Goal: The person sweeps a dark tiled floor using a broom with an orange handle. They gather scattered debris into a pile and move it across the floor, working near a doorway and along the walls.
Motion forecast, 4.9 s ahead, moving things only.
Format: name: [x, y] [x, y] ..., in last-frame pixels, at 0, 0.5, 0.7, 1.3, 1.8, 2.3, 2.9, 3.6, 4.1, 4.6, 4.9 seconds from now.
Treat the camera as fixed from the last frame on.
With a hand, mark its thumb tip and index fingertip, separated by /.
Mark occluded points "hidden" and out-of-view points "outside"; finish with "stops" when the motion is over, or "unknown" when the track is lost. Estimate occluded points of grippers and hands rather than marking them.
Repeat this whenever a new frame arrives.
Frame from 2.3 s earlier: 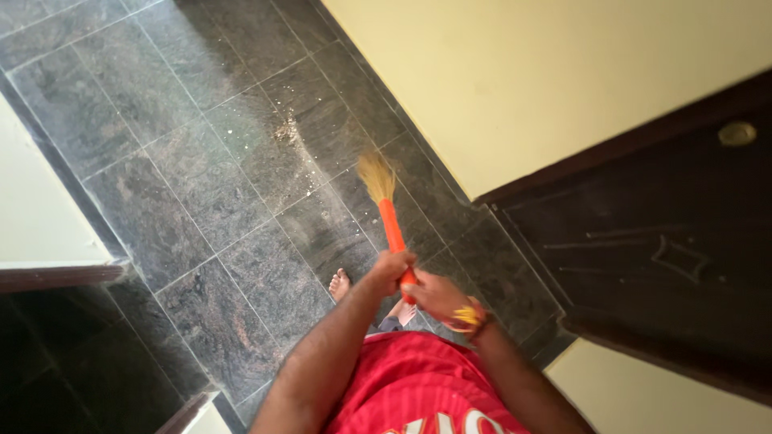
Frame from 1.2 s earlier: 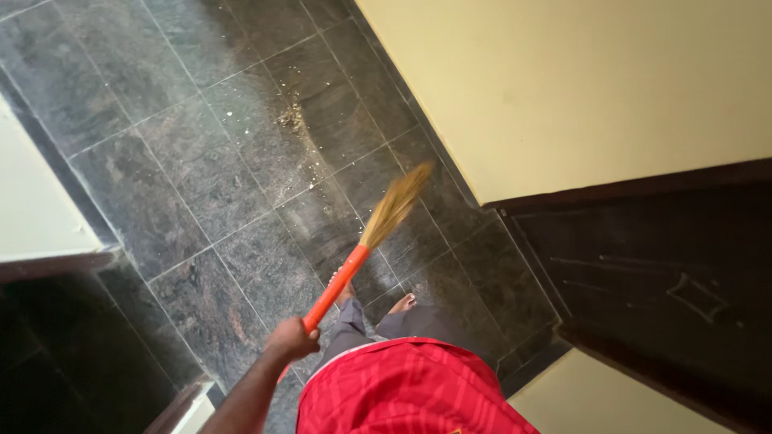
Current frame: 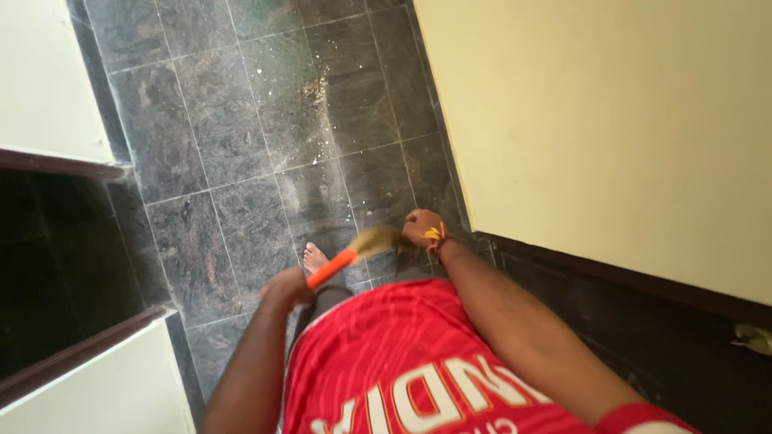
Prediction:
grass broom with orange handle: [345, 258] [307, 226] [314, 258] [283, 223] [281, 280] [253, 218] [255, 275] [203, 324] [239, 324] [172, 231] [181, 277]
left hand: [310, 299]/[300, 293] [287, 295]/[285, 288] [277, 320]/[278, 306] [276, 295]/[265, 283] [255, 332]/[252, 324] [258, 287]/[246, 284] [260, 323]/[254, 322] [253, 383]/[248, 384] [258, 295]/[263, 298] [213, 273]/[215, 272] [231, 343]/[238, 356]
right hand: [407, 225]/[409, 220] [409, 220]/[410, 218] [405, 221]/[405, 217] [398, 227]/[398, 225] [392, 217]/[392, 218] [384, 223]/[384, 221] [359, 222]/[357, 219] [358, 236]/[359, 233] [346, 246]/[349, 242] [340, 251]/[344, 246] [334, 247]/[338, 241]

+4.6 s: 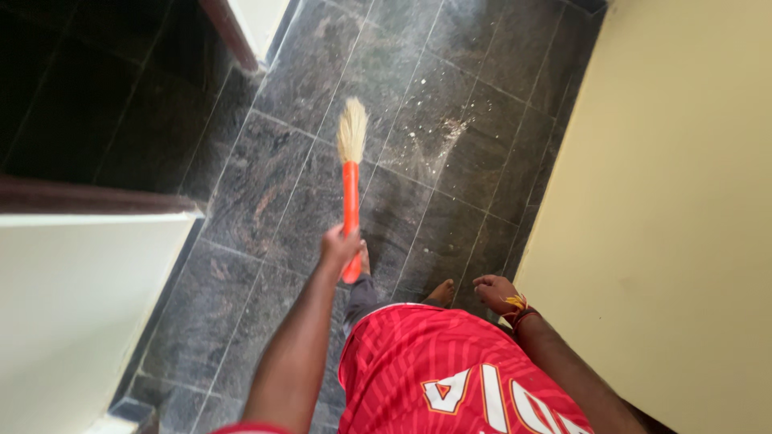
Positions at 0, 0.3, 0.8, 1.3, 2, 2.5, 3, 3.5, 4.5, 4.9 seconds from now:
grass broom with orange handle: [351, 172] [312, 210] [267, 221] [342, 137] [372, 141] [321, 92] [321, 86] outside [407, 9] [430, 73]
left hand: [359, 231]/[353, 230] [319, 298]/[312, 313] [317, 252]/[308, 252] [348, 210]/[325, 198] [382, 190]/[376, 198] [335, 175]/[320, 174] [326, 135]/[321, 141] [325, 63]/[326, 70] [379, 65]/[373, 70] [359, 112]/[358, 101]
right hand: [476, 287]/[473, 283] [476, 281]/[473, 276] [478, 273]/[474, 267] [489, 212]/[483, 209] [513, 151]/[505, 151] [516, 158]/[514, 163] [489, 151]/[484, 154] [478, 187]/[480, 187] [502, 199]/[497, 203] [481, 236]/[478, 237]

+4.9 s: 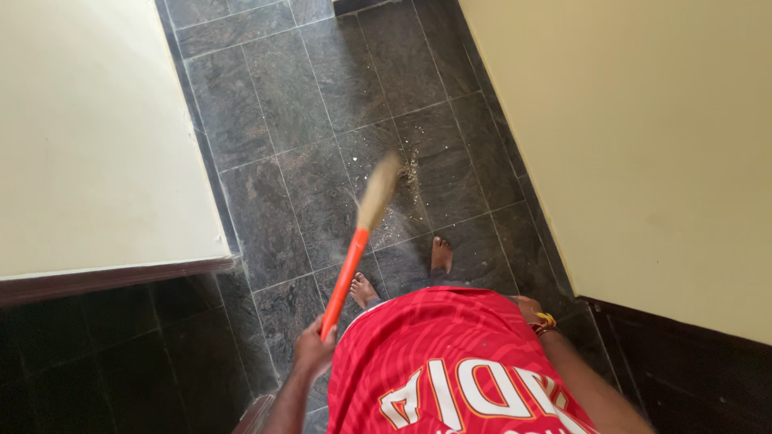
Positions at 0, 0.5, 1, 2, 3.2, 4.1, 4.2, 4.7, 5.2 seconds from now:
grass broom with orange handle: [359, 239] [338, 281] [314, 202] [331, 276] [365, 270] [441, 225] [461, 233] [427, 215] [361, 169]
left hand: [333, 327]/[326, 312] [313, 333]/[305, 324] [302, 275]/[292, 268] [312, 334]/[304, 323] [340, 321]/[336, 314] [401, 296]/[392, 280] [412, 288]/[405, 274] [401, 256]/[395, 255] [355, 225]/[353, 226]
right hand: [503, 295]/[501, 292] [502, 277]/[499, 276] [509, 286]/[503, 284] [498, 276]/[495, 276] [497, 252]/[493, 254] [522, 262]/[517, 263] [525, 256]/[520, 258] [549, 252]/[543, 254] [533, 257]/[528, 256]

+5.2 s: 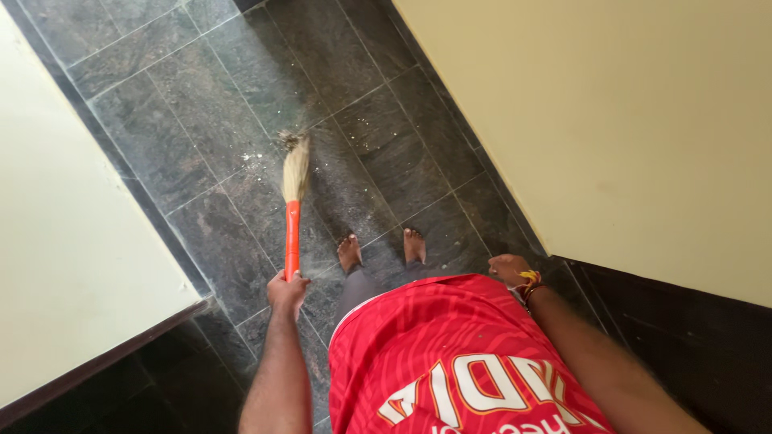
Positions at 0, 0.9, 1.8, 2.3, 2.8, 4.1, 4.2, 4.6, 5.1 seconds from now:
grass broom with orange handle: [293, 211] [335, 256] [387, 247] [326, 214] [375, 209] [350, 192] [387, 201] [482, 223] [523, 266]
left hand: [301, 271]/[300, 271] [319, 311]/[317, 309] [336, 290]/[337, 287] [324, 278]/[316, 273] [335, 277]/[330, 267] [318, 264]/[318, 266] [343, 260]/[341, 265] [475, 265]/[465, 272] [361, 226]/[362, 224]
right hand: [487, 259]/[482, 258] [481, 260]/[476, 261] [476, 273]/[472, 270] [482, 284]/[480, 282] [477, 286]/[473, 281] [480, 271]/[477, 268] [476, 269]/[472, 266] [463, 235]/[453, 247] [495, 310]/[497, 311]

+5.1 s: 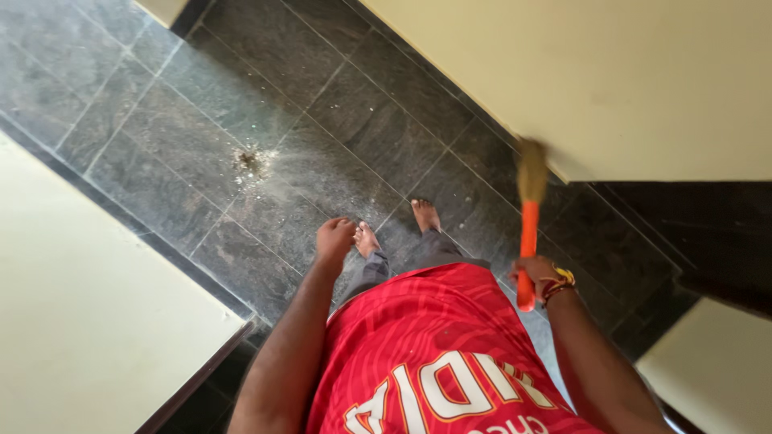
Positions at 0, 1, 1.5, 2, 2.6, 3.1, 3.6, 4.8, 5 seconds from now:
grass broom with orange handle: [530, 212] [492, 185] [437, 188] [476, 140] [393, 126] [398, 125] [319, 115] outside outside
left hand: [353, 224]/[354, 221] [345, 243]/[350, 244] [360, 244]/[362, 246] [355, 246]/[358, 246] [321, 218]/[320, 219] [272, 206]/[256, 207] [257, 213]/[253, 215] [239, 183]/[243, 192] [250, 180]/[253, 191]
right hand: [512, 265]/[515, 265] [506, 244]/[510, 250] [490, 222]/[487, 216] [499, 198]/[501, 187] [465, 180]/[463, 170] [424, 171]/[424, 166] [395, 141]/[389, 130] [356, 12]/[356, 6] [341, 26]/[342, 24]

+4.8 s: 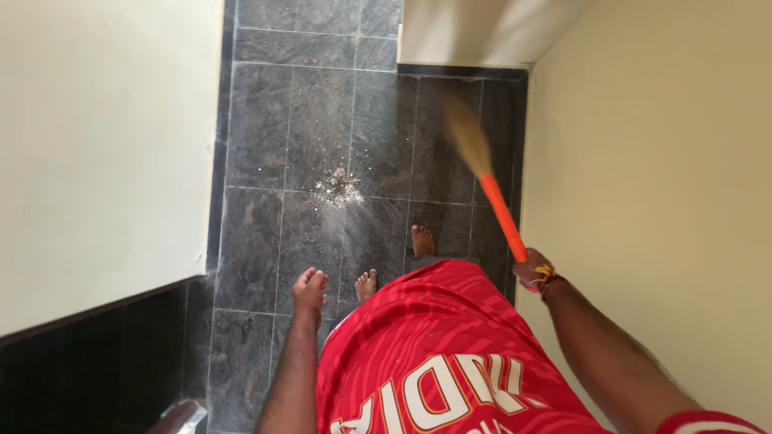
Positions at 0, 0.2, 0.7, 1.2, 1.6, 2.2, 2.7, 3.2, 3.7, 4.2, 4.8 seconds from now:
grass broom with orange handle: [490, 184] [488, 208] [424, 195] [446, 202] [404, 183] [413, 204] [439, 210] [400, 182] [405, 202] [418, 195] [377, 204]
left hand: [321, 274]/[315, 269] [330, 282]/[322, 277] [340, 310]/[331, 307] [337, 326]/[330, 325] [348, 325]/[340, 322] [347, 326]/[340, 324] [347, 331]/[344, 332] [347, 336]/[344, 337] [347, 345]/[348, 351] [343, 339]/[341, 341] [328, 329]/[317, 328]
right hand: [510, 268]/[515, 258] [492, 258]/[494, 250] [486, 242]/[481, 231] [473, 243]/[471, 236] [466, 233]/[456, 215] [478, 244]/[469, 230] [462, 254]/[458, 246] [454, 236]/[450, 228] [447, 232]/[444, 226] [449, 244]/[446, 239] [459, 252]/[445, 232]

